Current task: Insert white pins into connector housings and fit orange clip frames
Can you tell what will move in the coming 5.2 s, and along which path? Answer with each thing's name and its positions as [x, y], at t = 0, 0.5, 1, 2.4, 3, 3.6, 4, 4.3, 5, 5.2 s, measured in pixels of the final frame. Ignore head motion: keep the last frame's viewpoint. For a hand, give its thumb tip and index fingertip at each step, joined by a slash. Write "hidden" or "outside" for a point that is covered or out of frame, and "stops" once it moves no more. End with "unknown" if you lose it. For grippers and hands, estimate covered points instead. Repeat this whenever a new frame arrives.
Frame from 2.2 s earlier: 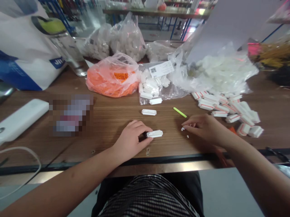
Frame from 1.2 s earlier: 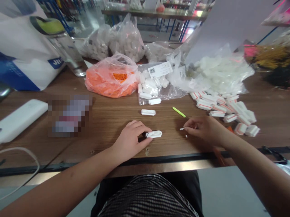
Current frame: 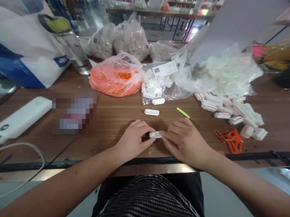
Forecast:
small white pin: [185, 130] [185, 130] [185, 130] [185, 130] [185, 130] [185, 130] [185, 130] [186, 130] [161, 133] hidden

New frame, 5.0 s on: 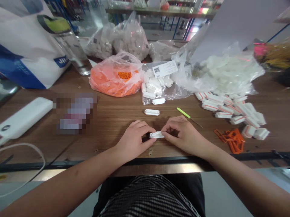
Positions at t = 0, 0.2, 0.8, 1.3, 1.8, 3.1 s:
right hand: [163, 131]/[164, 135] [162, 132]/[164, 135] [172, 133]/[169, 135] [191, 136]/[189, 137] [191, 136]/[193, 141] [162, 135]/[160, 138]

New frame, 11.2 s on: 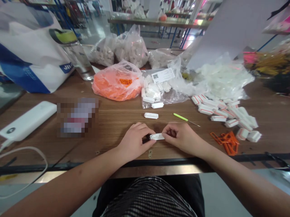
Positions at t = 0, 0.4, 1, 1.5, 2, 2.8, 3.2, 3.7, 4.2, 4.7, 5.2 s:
right hand: [164, 134]/[164, 138] [165, 135]/[163, 138] [184, 131]/[182, 135] [184, 135]/[185, 139] [185, 132]/[184, 135] [182, 132]/[183, 137] [165, 133]/[165, 137] [165, 134]/[165, 138] [170, 135]/[167, 137] [181, 133]/[179, 135] [180, 132]/[180, 134]

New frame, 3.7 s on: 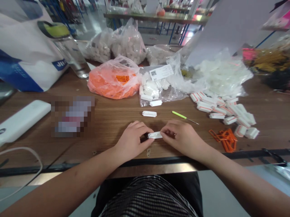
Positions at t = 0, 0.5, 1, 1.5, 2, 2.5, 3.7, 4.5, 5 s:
right hand: [163, 133]/[163, 137] [169, 133]/[166, 135] [180, 131]/[178, 134] [178, 130]/[178, 133] [180, 129]/[180, 131] [180, 128]/[179, 131] [169, 129]/[170, 134] [160, 133]/[161, 137] [161, 138]/[159, 140]

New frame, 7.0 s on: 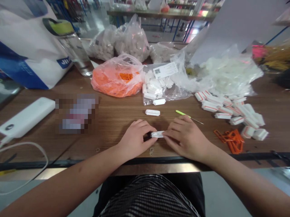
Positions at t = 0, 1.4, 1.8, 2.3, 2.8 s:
right hand: [165, 135]/[165, 139] [165, 131]/[167, 136] [174, 132]/[170, 134] [183, 134]/[184, 139] [173, 134]/[173, 138]

